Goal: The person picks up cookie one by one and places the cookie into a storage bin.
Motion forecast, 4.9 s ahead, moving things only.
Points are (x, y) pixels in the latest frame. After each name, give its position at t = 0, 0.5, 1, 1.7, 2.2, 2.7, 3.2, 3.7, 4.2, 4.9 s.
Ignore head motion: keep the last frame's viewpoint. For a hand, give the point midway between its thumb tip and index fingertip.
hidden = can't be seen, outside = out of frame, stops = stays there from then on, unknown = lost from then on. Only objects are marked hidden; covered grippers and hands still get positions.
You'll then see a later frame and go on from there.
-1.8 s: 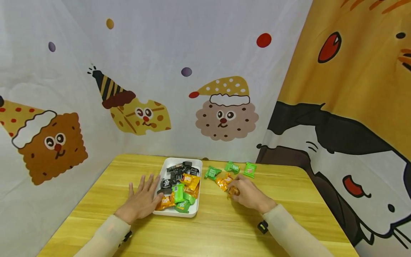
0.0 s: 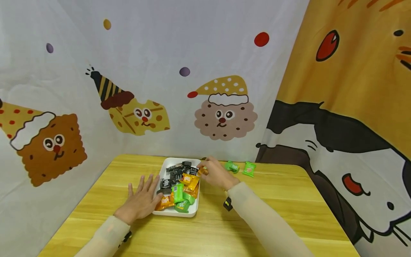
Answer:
orange wrapped cookie: (202, 171) (195, 166) (191, 163) (188, 163) (192, 168) stops
right hand: (200, 173) (192, 167) (190, 165) (185, 162) (192, 165) (207, 173) (219, 181) (222, 184) (223, 186) (225, 188)

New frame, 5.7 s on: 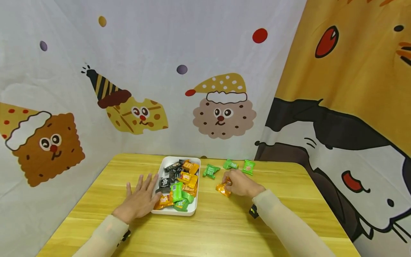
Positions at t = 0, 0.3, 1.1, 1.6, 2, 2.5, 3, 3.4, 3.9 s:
orange wrapped cookie: (223, 188) (223, 189) (219, 191) (211, 190) (202, 191) (191, 197) (185, 205) stops
right hand: (225, 187) (225, 187) (220, 186) (211, 186) (202, 186) (191, 192) (185, 200) (184, 200) (185, 196)

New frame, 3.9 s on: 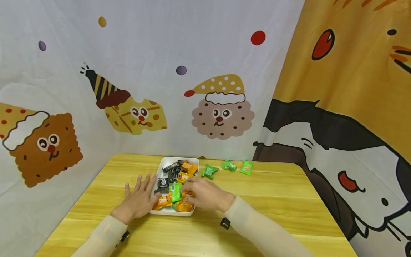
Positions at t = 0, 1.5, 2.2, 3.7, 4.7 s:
right hand: (184, 196) (238, 170) (243, 169) (243, 173) (243, 178)

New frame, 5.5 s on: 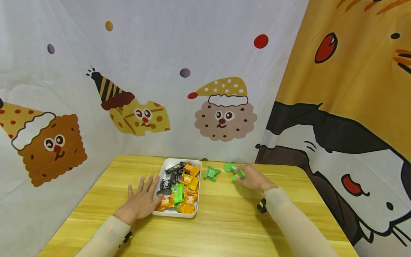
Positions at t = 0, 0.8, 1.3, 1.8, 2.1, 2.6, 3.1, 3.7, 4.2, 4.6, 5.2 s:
light green wrapped cookie: (238, 176) (224, 174) (214, 174) (204, 175) (195, 176) (181, 180) (171, 184) stops
right hand: (237, 178) (223, 177) (213, 177) (202, 179) (193, 180) (181, 183) (169, 185) (178, 186) (196, 184) (216, 175) (230, 170)

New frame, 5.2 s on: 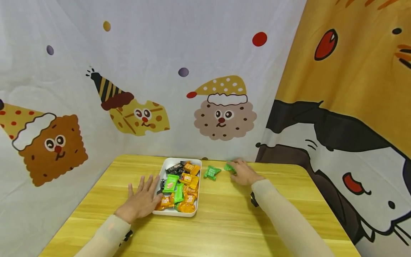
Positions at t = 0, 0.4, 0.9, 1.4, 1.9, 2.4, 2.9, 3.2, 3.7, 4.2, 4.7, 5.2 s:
green wrapped cookie: (230, 168) (231, 171) (232, 173) (233, 174) (232, 174) (227, 175) (218, 170) (208, 168) (191, 167) (179, 167) (171, 170) (172, 172)
right hand: (230, 169) (232, 173) (233, 176) (233, 176) (232, 178) (229, 176) (220, 172) (209, 170) (191, 169) (179, 168) (171, 170) (177, 171)

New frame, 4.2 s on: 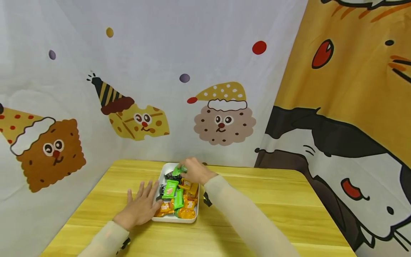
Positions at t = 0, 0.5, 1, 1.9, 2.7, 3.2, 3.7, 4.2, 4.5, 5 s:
green wrapped cookie: (179, 171) (170, 175) stops
right hand: (179, 172) (171, 175) (177, 176) (209, 176) (208, 180) (207, 181) (209, 184) (210, 184) (210, 180) (210, 177)

